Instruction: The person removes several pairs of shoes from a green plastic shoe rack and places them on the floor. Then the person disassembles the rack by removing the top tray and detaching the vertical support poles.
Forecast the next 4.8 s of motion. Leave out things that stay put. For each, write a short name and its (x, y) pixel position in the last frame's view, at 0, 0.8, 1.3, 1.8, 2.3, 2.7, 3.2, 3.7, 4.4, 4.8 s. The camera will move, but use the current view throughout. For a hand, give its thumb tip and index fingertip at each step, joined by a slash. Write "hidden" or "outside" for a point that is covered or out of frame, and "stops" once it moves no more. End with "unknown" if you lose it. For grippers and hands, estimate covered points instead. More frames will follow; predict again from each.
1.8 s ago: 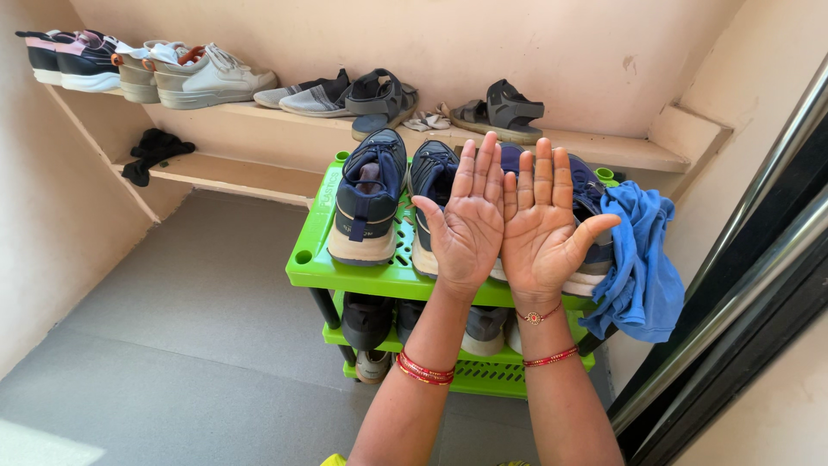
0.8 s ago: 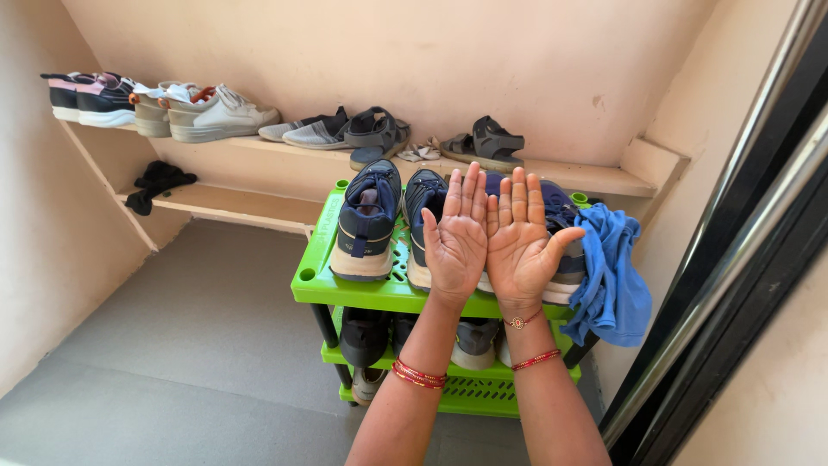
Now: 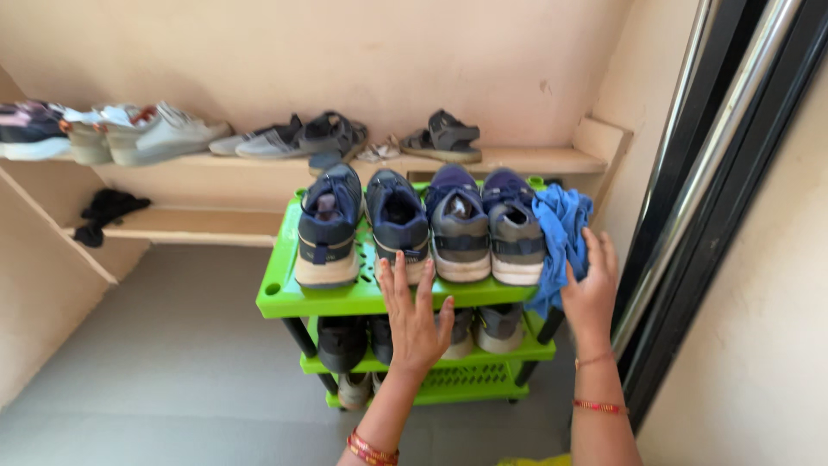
blue cloth: (561, 239) (560, 376) (563, 433) (519, 437) stops
purple and grey sneaker: (512, 227) (512, 227) (512, 227) (512, 227) (512, 227) (517, 223) (558, 242) (558, 264) (213, 306) (277, 397)
left hand: (448, 297)/(429, 261) (562, 379)/(552, 345) (536, 418)/(530, 402) (524, 372)/(528, 367) (522, 311)/(510, 270) (463, 299)/(492, 263) (523, 309)/(508, 271) (530, 332)/(506, 267) (233, 393)/(209, 347) (286, 420)/(281, 407)
right hand: (564, 253)/(582, 235) (563, 333)/(558, 324) (553, 422)/(544, 384) (542, 384)/(547, 379) (556, 275)/(578, 253) (510, 259)/(540, 229) (533, 321)/(564, 306) (513, 365)/(546, 340) (281, 432)/(253, 397) (316, 447)/(281, 417)

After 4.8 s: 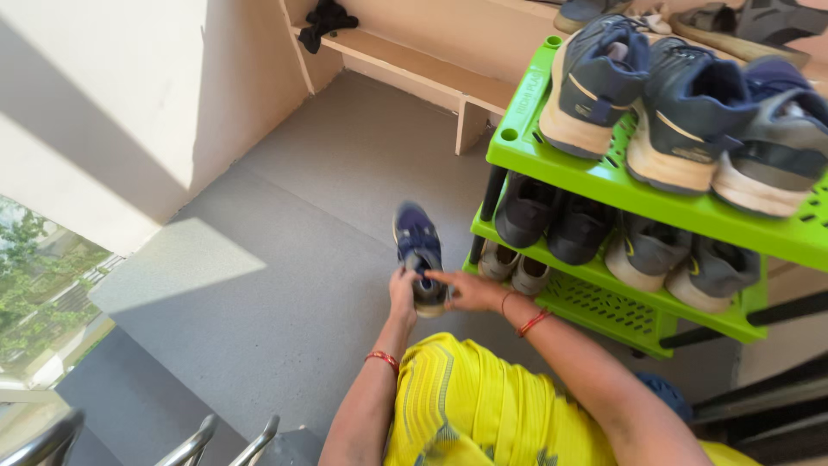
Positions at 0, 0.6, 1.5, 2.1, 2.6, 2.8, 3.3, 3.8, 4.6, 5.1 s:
purple and grey sneaker: (419, 252) (441, 262) (437, 257) (437, 257) (437, 257) (437, 257) (437, 257) (440, 257) (442, 233) (440, 272)
purple and grey sneaker: (774, 140) (774, 121) (774, 95) (761, 178) (627, 167) (490, 163) (401, 246) (398, 274) (404, 246) (402, 258)
navy sneaker with beige sole: (686, 116) (686, 116) (686, 116) (686, 116) (686, 116) (686, 116) (686, 116) (686, 116) (686, 116) (664, 101)
left hand: (417, 275)/(413, 262) (434, 274)/(432, 260) (586, 138)/(651, 145) (754, 227)/(718, 202) (660, 282)/(652, 211) (493, 254)/(495, 206) (395, 259)/(406, 261) (402, 280)/(399, 270) (420, 239)/(420, 238) (592, 126)/(626, 117)
right hand: (446, 308)/(425, 271) (455, 305)/(444, 277) (753, 113)/outside (803, 249)/outside (640, 334)/(715, 355) (499, 334)/(562, 282) (409, 277)/(409, 246) (442, 303)/(459, 285) (439, 261)/(437, 248) (642, 118)/(747, 78)

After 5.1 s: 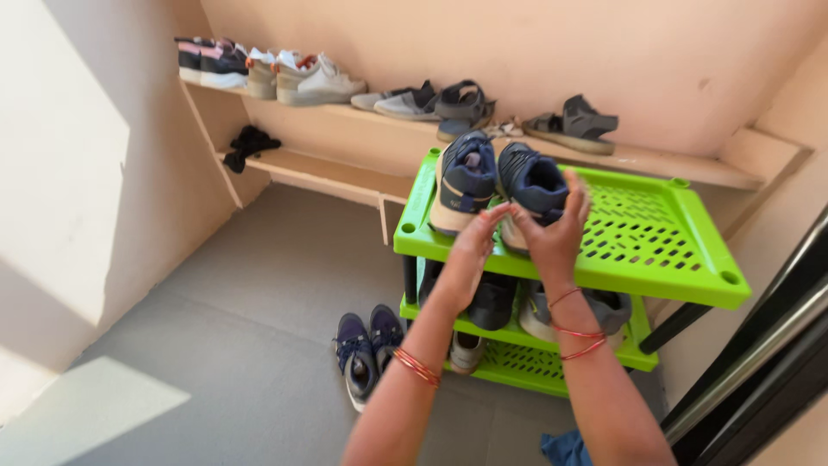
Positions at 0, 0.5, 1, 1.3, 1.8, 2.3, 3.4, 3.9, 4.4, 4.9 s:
navy sneaker with beige sole: (532, 192) (541, 183) (559, 219) (560, 220) (563, 221) (480, 172) (377, 311) (380, 331) (383, 353) (383, 353)
left hand: (482, 215)/(506, 206) (547, 265)/(522, 212) (525, 271)/(510, 223) (518, 264)/(526, 233) (565, 272)/(538, 250) (483, 269)/(445, 227) (375, 333)/(388, 336) (367, 344)/(372, 344) (309, 283)/(329, 262) (370, 254)/(421, 226)
right hand: (515, 206)/(570, 174) (531, 221)/(569, 208) (532, 243)/(548, 237) (556, 252)/(585, 241) (545, 283)/(619, 261) (466, 291)/(534, 263) (381, 358)/(391, 320) (378, 371)/(394, 336) (386, 315)/(389, 295) (444, 219)/(508, 183)

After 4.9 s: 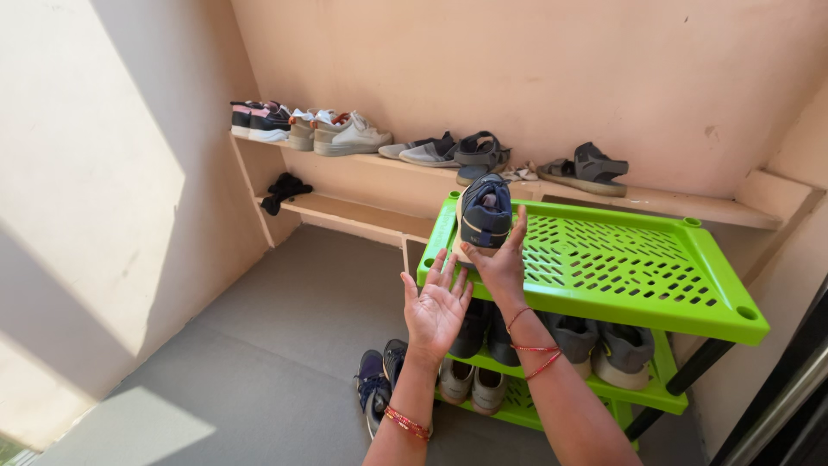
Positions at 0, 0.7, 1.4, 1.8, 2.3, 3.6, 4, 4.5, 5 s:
navy sneaker with beige sole: (412, 363) (412, 363) (405, 345) (410, 355) (411, 346) stops
navy sneaker with beige sole: (483, 217) (441, 197) (361, 334) (379, 365) (379, 361) (376, 336) (378, 333) (377, 340) (377, 340)
black sneaker: (470, 330) (470, 330) (470, 330) (470, 330) (470, 330) (470, 330) (470, 330) (470, 330) (469, 309)
left hand: (401, 270)/(445, 246) (412, 254)/(411, 236) (357, 345)/(359, 342) (373, 378)/(382, 382) (364, 365)/(367, 365) (367, 351)/(359, 351) (365, 344)/(357, 350) (363, 389)/(373, 401) (446, 299)/(445, 301)
right hand: (466, 240)/(522, 206) (430, 251)/(468, 222) (396, 366)/(393, 339) (415, 388)/(432, 374) (424, 369)/(423, 375) (410, 377)/(413, 376) (407, 379)/(414, 379) (419, 382)/(417, 386) (483, 325)/(485, 319)

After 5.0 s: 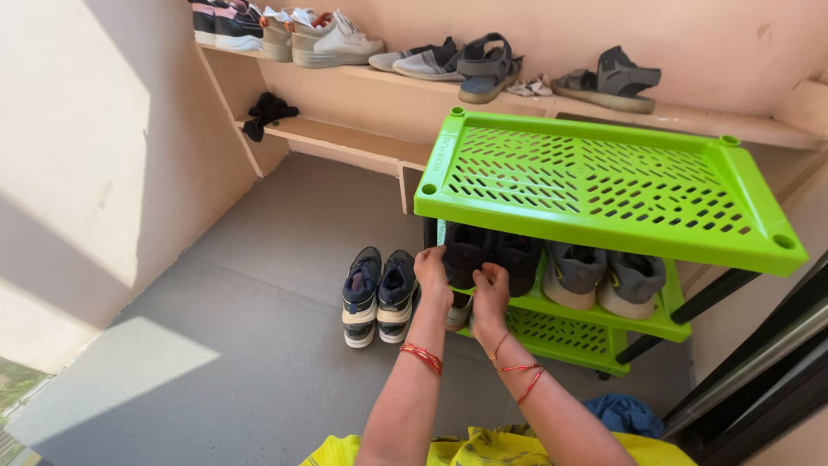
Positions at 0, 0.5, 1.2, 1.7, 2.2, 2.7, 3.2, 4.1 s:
black sneaker: (464, 256) (471, 271) (428, 333) (363, 343) (350, 354) (342, 346) (352, 368) (352, 368)
black sneaker: (519, 263) (519, 263) (519, 263) (519, 263) (519, 263) (519, 263) (519, 263) (504, 299)
left hand: (440, 245)/(440, 247) (464, 262)/(442, 260) (397, 363)/(394, 337) (363, 379)/(362, 368) (361, 379)/(358, 378) (353, 372)/(345, 369) (433, 296)/(439, 287) (484, 281)/(495, 286)
right hand: (478, 273)/(481, 267) (492, 283)/(489, 276) (403, 380)/(435, 348) (377, 367)/(383, 346) (383, 373)/(384, 371) (388, 360)/(378, 365) (442, 302)/(437, 298) (515, 329)/(516, 327)

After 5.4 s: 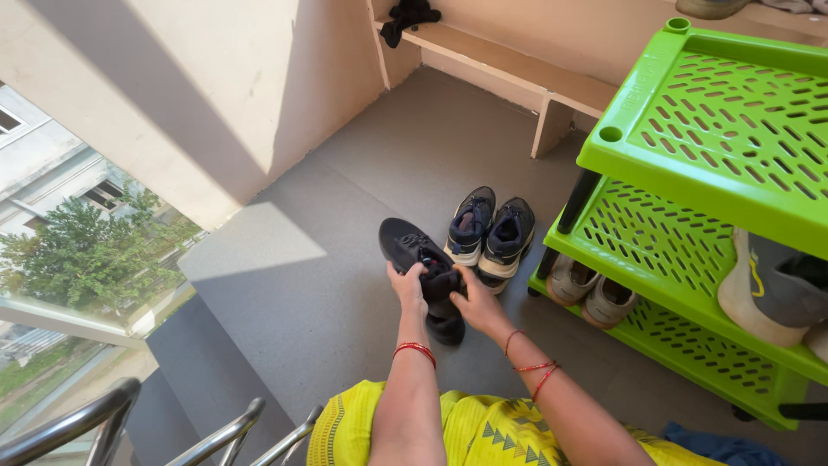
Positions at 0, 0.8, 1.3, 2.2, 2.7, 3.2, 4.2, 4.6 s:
grey sneaker with yellow stripe: (774, 287) (774, 287) (774, 287) (764, 268) (683, 272) (591, 290) (398, 293) (397, 303)
left hand: (422, 266)/(391, 256) (421, 257)/(414, 260) (433, 230)/(402, 236) (699, 263)/(695, 251) (657, 245)/(629, 240) (529, 234)/(543, 236) (402, 289)/(366, 287) (404, 300)/(373, 306)
right hand: (451, 295)/(457, 265) (449, 315)/(453, 281) (477, 283)/(477, 264) (762, 285)/(798, 273) (734, 326)/(772, 301) (664, 354)/(686, 322) (438, 327)/(428, 323) (434, 344)/(430, 319)

